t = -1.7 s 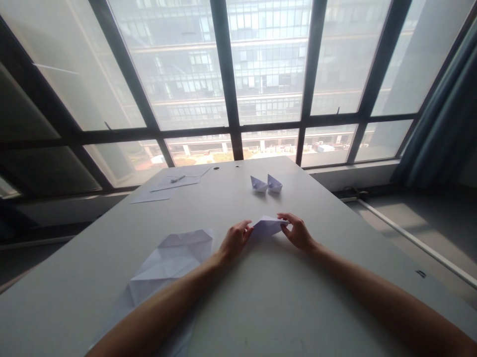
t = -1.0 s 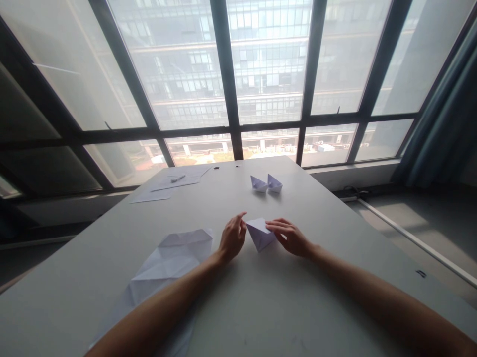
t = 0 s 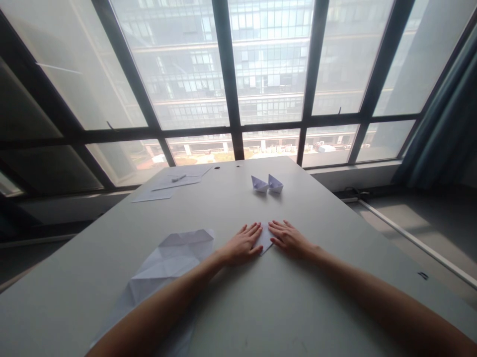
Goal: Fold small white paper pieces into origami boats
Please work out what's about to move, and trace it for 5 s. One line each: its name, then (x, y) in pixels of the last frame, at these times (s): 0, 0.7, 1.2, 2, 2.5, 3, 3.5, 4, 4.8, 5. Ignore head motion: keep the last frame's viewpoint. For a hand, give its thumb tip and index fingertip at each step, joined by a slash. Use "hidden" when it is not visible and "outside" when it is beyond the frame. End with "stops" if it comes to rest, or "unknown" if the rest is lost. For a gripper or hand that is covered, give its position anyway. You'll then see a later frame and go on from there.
left hand: (264, 248)/(265, 228) (265, 254)/(265, 229) (264, 248)/(263, 227) (263, 245)/(265, 229) (263, 245)/(265, 230) (263, 246)/(265, 230) (264, 246)/(266, 230) (258, 242)/(263, 230) (252, 242)/(259, 238) (249, 239)/(258, 241)
right hand: (272, 241)/(265, 229) (272, 244)/(261, 232) (271, 250)/(262, 232) (275, 240)/(266, 230) (275, 240)/(266, 229) (275, 240)/(266, 229) (275, 240)/(266, 230) (276, 239)/(268, 228) (275, 238)/(268, 236) (275, 238)/(269, 240)

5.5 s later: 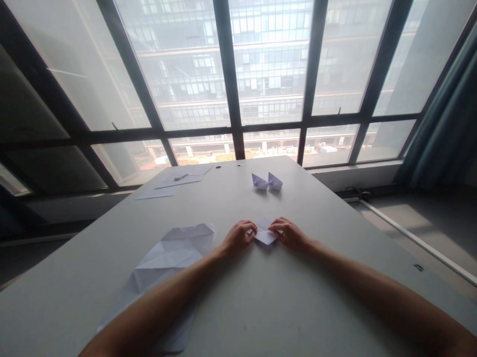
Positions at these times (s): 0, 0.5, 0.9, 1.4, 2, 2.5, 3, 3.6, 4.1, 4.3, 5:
left hand: (255, 233)/(258, 236) (256, 235)/(259, 236) (258, 234)/(259, 235) (260, 236)/(260, 236) (260, 237)/(261, 234) (260, 232)/(261, 234) (253, 227)/(258, 224) (254, 233)/(262, 229) (257, 235)/(263, 224) (261, 237)/(265, 231) (260, 234)/(264, 229)
right hand: (273, 232)/(267, 233) (273, 233)/(267, 234) (273, 234)/(268, 236) (274, 233)/(268, 236) (277, 231)/(271, 233) (274, 228)/(272, 231) (278, 225)/(271, 218) (278, 228)/(273, 231) (275, 232)/(270, 232) (274, 233)/(269, 230) (273, 236)/(267, 237)

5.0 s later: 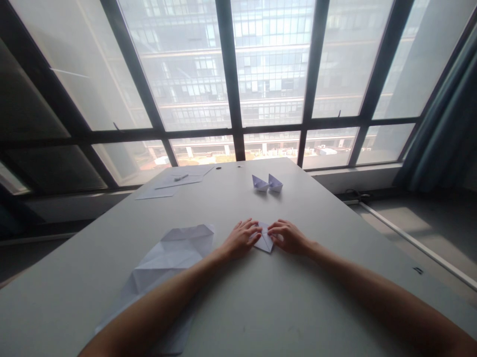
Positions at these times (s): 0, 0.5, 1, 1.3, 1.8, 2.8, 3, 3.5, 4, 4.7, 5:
white origami paper boat: (265, 238) (265, 240) (267, 240) (266, 238) (266, 235) (268, 235) (269, 235) (268, 230) (266, 227) (262, 226) (266, 232)
left hand: (260, 236)/(263, 230) (263, 250)/(268, 234) (261, 244)/(269, 234) (259, 239)/(266, 232) (257, 234)/(260, 227) (260, 239)/(261, 232) (260, 240)/(263, 236) (259, 234)/(261, 223) (259, 232)/(259, 221) (255, 228)/(261, 228) (259, 243)/(269, 233)
right hand: (273, 238)/(267, 238) (269, 236)/(261, 231) (274, 237)/(265, 230) (273, 235)/(268, 233) (275, 231)/(276, 229) (275, 232)/(278, 226) (277, 232)/(281, 229) (277, 226)/(278, 221) (274, 224)/(272, 215) (274, 227)/(270, 229) (272, 239)/(266, 236)

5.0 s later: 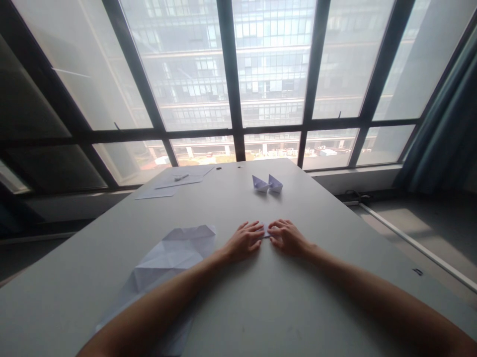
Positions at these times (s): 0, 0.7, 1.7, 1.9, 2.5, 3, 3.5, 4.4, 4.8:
left hand: (259, 243)/(269, 234) (266, 251)/(268, 228) (265, 246)/(265, 227) (264, 246)/(264, 227) unknown
right hand: (273, 239)/(266, 236) (267, 246)/(263, 226) unknown

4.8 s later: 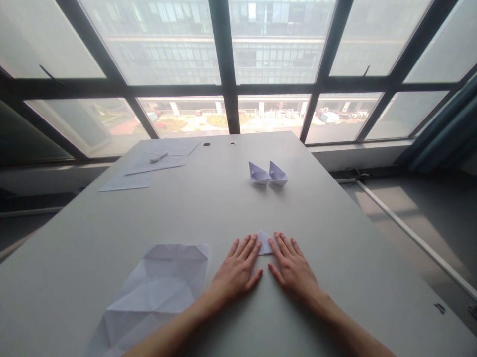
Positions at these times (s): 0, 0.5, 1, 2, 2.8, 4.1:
white origami paper boat: (265, 244) (266, 241) (266, 240) (261, 250) (265, 255) (261, 243)
left hand: (262, 272)/(263, 243) (263, 265)/(263, 239) (265, 261)/(265, 237) (264, 259)/(262, 243) (256, 251)/(262, 241) (265, 256)/(252, 227)
right hand: (271, 265)/(269, 239) (271, 260)/(269, 236) (268, 257)/(268, 233) (267, 255)/(261, 250) (275, 247)/(271, 243) (263, 244)/(264, 243)

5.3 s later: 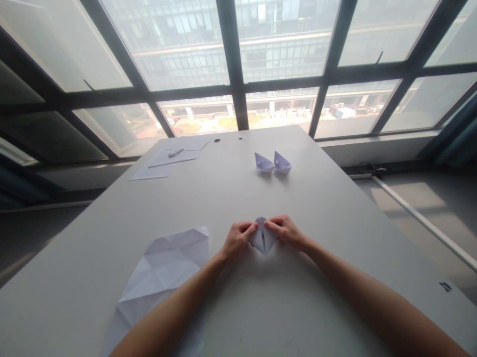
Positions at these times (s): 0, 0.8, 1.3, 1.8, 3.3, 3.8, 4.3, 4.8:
white origami paper boat: (262, 236) (253, 214) (246, 220) (255, 230) (261, 227) (252, 227) (258, 231) (260, 231)
left hand: (259, 223)/(259, 236) (230, 210)/(236, 211) (243, 216)/(236, 204) (259, 228)/(254, 214) (259, 226)/(255, 224) (255, 222)/(252, 216) (258, 225)/(254, 216) (257, 226)/(257, 215)
right hand: (265, 223)/(275, 234) (275, 210)/(275, 211) (260, 232)/(258, 218) (257, 233)/(265, 242) unknown

